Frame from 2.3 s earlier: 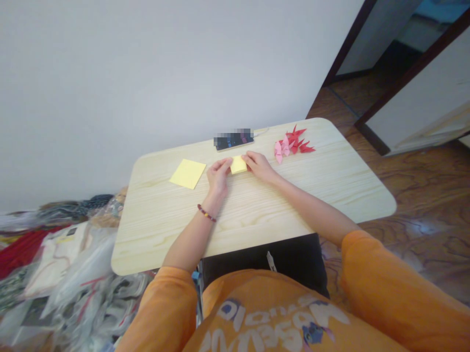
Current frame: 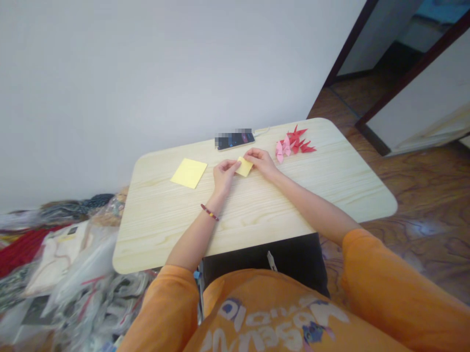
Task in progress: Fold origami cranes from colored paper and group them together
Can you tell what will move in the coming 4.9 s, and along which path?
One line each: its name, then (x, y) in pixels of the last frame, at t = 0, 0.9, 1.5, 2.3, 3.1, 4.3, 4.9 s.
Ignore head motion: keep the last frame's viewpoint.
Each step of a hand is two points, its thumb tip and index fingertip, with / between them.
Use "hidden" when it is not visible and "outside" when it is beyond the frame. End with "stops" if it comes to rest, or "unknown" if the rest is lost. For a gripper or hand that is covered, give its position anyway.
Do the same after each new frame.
yellow origami paper: (245, 167) (242, 170) (235, 163) (248, 167) (250, 165) (240, 160) (240, 158)
left hand: (242, 162)/(239, 163) (238, 161)/(236, 162) (228, 157)/(227, 158) (238, 165)/(238, 165) (243, 166)/(240, 159) (236, 159)/(234, 161) (236, 159)/(231, 155)

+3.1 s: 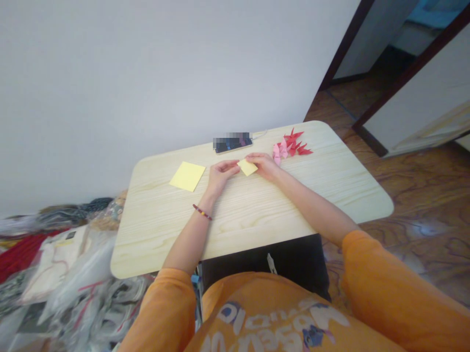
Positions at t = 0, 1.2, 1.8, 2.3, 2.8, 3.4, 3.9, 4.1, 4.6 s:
yellow origami paper: (248, 167) (238, 163) (238, 161) (242, 162) (235, 162) (234, 160) (237, 155) (240, 154) (231, 157)
left hand: (241, 168)/(238, 162) (234, 162)/(232, 164) (234, 162)/(229, 157) (247, 170)/(235, 153) (230, 163)/(229, 158) (230, 164)/(229, 159) (230, 161)/(229, 150) (235, 165)/(234, 152) (237, 164)/(227, 157)
right hand: (245, 160)/(245, 159) (242, 159)/(242, 161) (242, 161)/(244, 163) (241, 166)/(247, 166) (242, 161)/(250, 157) (249, 161)/(243, 161) (246, 154)/(251, 154) (247, 154)/(254, 152) (241, 162)/(246, 153)

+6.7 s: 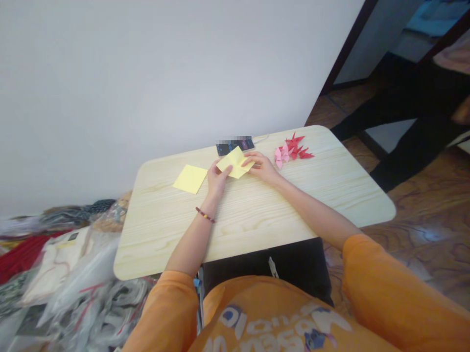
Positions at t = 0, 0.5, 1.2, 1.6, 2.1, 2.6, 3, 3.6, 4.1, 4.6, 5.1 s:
left hand: (233, 166)/(227, 159) (234, 168)/(229, 161) (240, 170)/(238, 162) (244, 169)/(241, 164) (242, 170)/(235, 164) (240, 167)/(233, 166) (237, 166)/(232, 164) stops
right hand: (244, 170)/(243, 167) (244, 174)/(244, 169) (248, 161)/(251, 160) (244, 167)/(251, 161) (245, 166)/(247, 150) (244, 170)/(245, 157) (244, 173)/(245, 160) stops

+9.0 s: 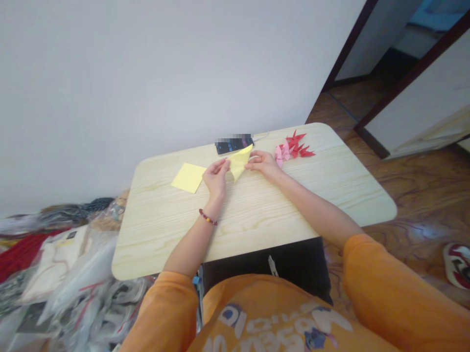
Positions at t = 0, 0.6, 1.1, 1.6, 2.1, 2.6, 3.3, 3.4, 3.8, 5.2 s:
yellow origami paper: (239, 161) (243, 163) (242, 164) (243, 166) (245, 167) (244, 168) (240, 164) (240, 163) (239, 159) (239, 150)
left hand: (229, 161)/(226, 160) (234, 162)/(230, 162) (234, 162)/(230, 162) (235, 164)/(231, 163) (238, 165)/(233, 165) (236, 165)/(231, 165) (232, 163)/(228, 163) (232, 162)/(228, 163) (231, 159)/(228, 160) (230, 153)/(228, 155)
right hand: (244, 168)/(247, 158) (243, 167)/(243, 163) (247, 161)/(250, 162) (251, 154)/(253, 156) (255, 151)/(257, 153) (259, 147)/(258, 152) (245, 155)/(248, 167) (244, 155)/(248, 169) (242, 157)/(247, 168) (242, 158)/(248, 171)

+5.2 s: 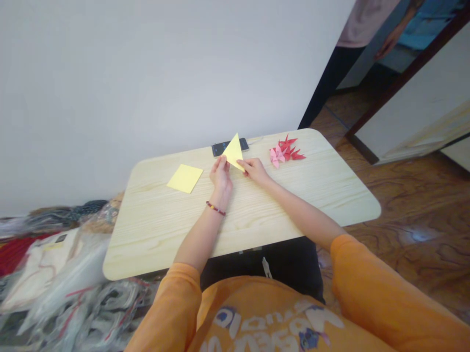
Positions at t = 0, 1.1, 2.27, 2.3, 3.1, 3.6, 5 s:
yellow origami paper: (234, 153) (236, 154) (223, 165) (223, 165) (242, 172) (247, 165) (234, 168)
left hand: (225, 156)/(223, 157) (228, 159)/(225, 159) (219, 157)/(214, 155) (221, 157)/(216, 156) (237, 167)/(236, 167) (223, 172)/(222, 171) (227, 165)/(224, 161)
right hand: (236, 160)/(242, 173) (242, 157)/(242, 158) (245, 159)/(244, 161) (245, 158)/(243, 160) (238, 166)/(242, 165) (246, 156)/(249, 156) (242, 166)/(237, 163)

